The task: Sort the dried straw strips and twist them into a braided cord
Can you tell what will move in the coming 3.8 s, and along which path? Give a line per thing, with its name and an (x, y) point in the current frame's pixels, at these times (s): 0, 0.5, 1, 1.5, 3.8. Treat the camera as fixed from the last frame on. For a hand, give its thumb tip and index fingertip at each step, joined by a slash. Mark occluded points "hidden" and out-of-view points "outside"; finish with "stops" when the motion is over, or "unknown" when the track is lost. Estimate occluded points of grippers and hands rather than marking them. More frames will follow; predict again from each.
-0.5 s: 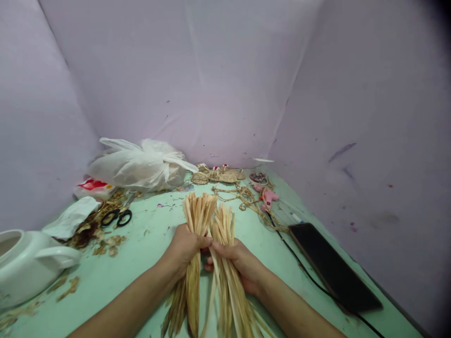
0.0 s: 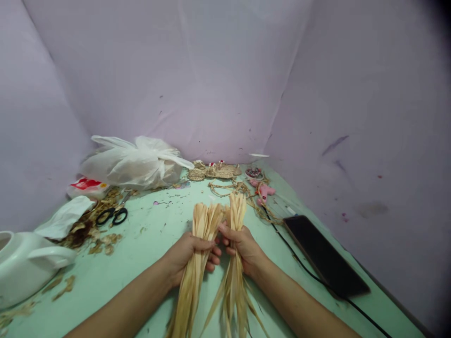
bundle of dried straw strips: (191, 264) (195, 269) (191, 266) (189, 263) (178, 250)
right hand: (217, 225)/(224, 232) (217, 228)/(221, 236) (217, 229)/(220, 233) (214, 229)/(218, 232) (224, 233)/(223, 227)

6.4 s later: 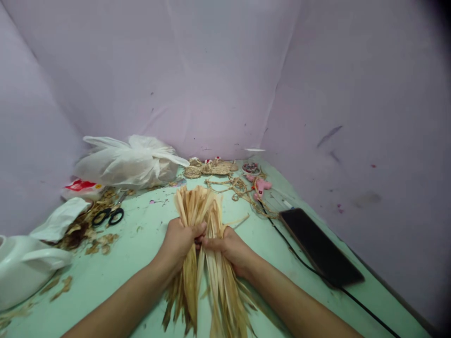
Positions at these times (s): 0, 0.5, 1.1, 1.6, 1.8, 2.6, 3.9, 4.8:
bundle of dried straw strips: (190, 255) (211, 235) (189, 261) (186, 260) (192, 261) (169, 253) (182, 264) (182, 264)
bundle of dried straw strips: (221, 268) (228, 276) (231, 264) (238, 252) (231, 253) (235, 251) (227, 260) (226, 261)
left hand: (209, 225)/(204, 226) (226, 226)/(230, 223) (210, 243)/(202, 242) (202, 236)/(204, 235) (210, 243)/(213, 241) (186, 219)/(182, 223) (202, 243)/(207, 227) (202, 243)/(207, 229)
right hand: (203, 243)/(200, 235) (203, 246)/(207, 242) (217, 225)/(213, 226) (218, 222)/(224, 220) (208, 229)/(215, 234) (221, 226)/(222, 220) (206, 238)/(212, 233) (205, 240)/(212, 232)

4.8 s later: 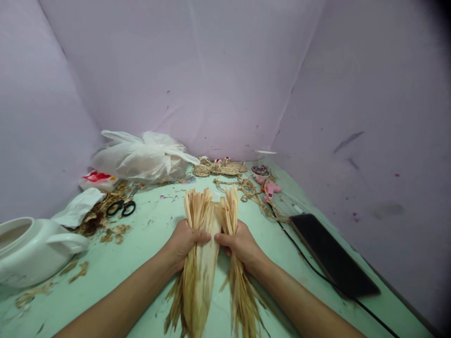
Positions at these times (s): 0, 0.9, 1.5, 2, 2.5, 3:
bundle of dried straw strips: (193, 258) (166, 239) (192, 260) (195, 265) (177, 248) (152, 227)
bundle of dried straw strips: (236, 259) (271, 227) (234, 263) (232, 263) (249, 245) (263, 244)
left hand: (213, 239)/(218, 226) (189, 223)/(186, 217) (217, 238)/(217, 229) (215, 242)/(213, 238) (201, 228)/(194, 226) (175, 204)/(172, 203)
right hand: (216, 237)/(222, 230) (269, 201)/(272, 197) (216, 234)/(216, 232) (216, 243)/(214, 235) (242, 221)/(242, 218) (255, 214)/(256, 208)

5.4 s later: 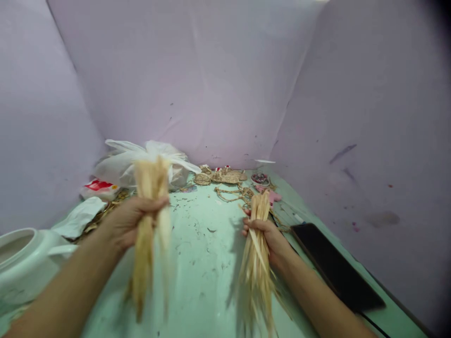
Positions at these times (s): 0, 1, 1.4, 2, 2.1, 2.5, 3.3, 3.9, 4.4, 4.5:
bundle of dried straw strips: (147, 233) (200, 269) (200, 262) (200, 258) (202, 257) (202, 257) (202, 265) (140, 231) (201, 266) (199, 266)
bundle of dried straw strips: (258, 255) (239, 268) (237, 259) (239, 256) (239, 256) (238, 255) (234, 263) (258, 254) (238, 267) (244, 266)
left hand: (170, 206)/(167, 203) (228, 248)/(221, 240) (219, 246)/(214, 248) (221, 241)/(212, 247) (221, 240)/(211, 250) (221, 242)/(216, 250) (223, 249)/(218, 253) (168, 202)/(166, 202) (226, 239)/(223, 237) (220, 234)/(218, 238)
right hand: (247, 223)/(249, 212) (218, 249)/(214, 236) (219, 247)/(212, 239) (222, 246)/(217, 240) (221, 244)/(214, 245) (219, 243)/(212, 251) (222, 252)/(217, 247) (242, 225)/(243, 218) (226, 252)/(225, 240) (237, 244)/(233, 232)

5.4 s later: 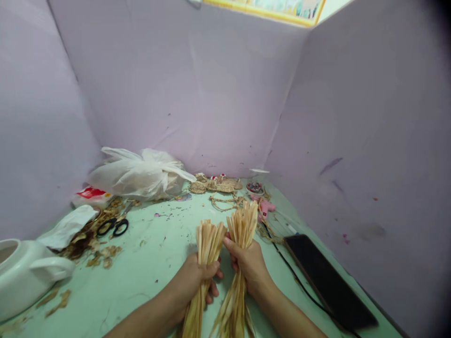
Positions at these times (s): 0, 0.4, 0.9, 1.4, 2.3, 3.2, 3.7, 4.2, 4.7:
bundle of dried straw strips: (203, 280) (209, 261) (198, 255) (197, 278) (197, 295) (184, 291) (176, 280) (188, 284) (188, 284)
bundle of dried straw strips: (239, 270) (250, 242) (241, 250) (229, 275) (236, 292) (238, 292) (251, 277) (232, 286) (231, 288)
left hand: (221, 260)/(217, 264) (218, 258)/(217, 267) (212, 249)/(209, 265) (217, 253)/(214, 258) (217, 259)/(217, 266) (205, 256)/(207, 256) (189, 241)/(186, 245) (209, 253)/(209, 247) (209, 256)/(211, 247)
right hand: (223, 237)/(227, 240) (231, 238)/(234, 251) (231, 229)/(232, 239) (214, 249)/(215, 255) (219, 248)/(225, 260) (218, 253)/(225, 256) (240, 237)/(244, 238) (209, 267)/(218, 266) (212, 263)/(219, 264)

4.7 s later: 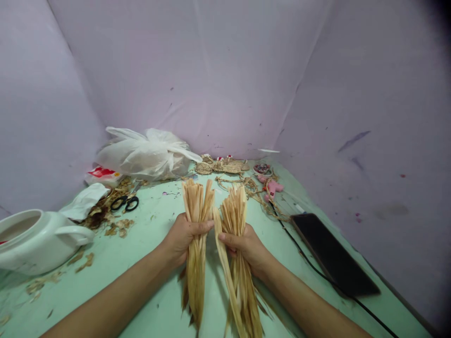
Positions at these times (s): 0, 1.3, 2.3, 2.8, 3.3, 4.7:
bundle of dried straw strips: (197, 252) (199, 259) (201, 260) (185, 248) (171, 240) (196, 260)
bundle of dried straw strips: (238, 257) (241, 259) (237, 261) (249, 251) (253, 251) (239, 263)
left hand: (217, 228)/(218, 221) (223, 235)/(223, 225) (223, 240)/(222, 229) (208, 224)/(205, 223) (189, 207)/(190, 206) (219, 232)/(215, 235)
right hand: (220, 235)/(226, 237) (222, 228)/(232, 227) (219, 239)/(215, 224) (238, 222)/(242, 217) (246, 217)/(245, 208) (222, 235)/(226, 231)

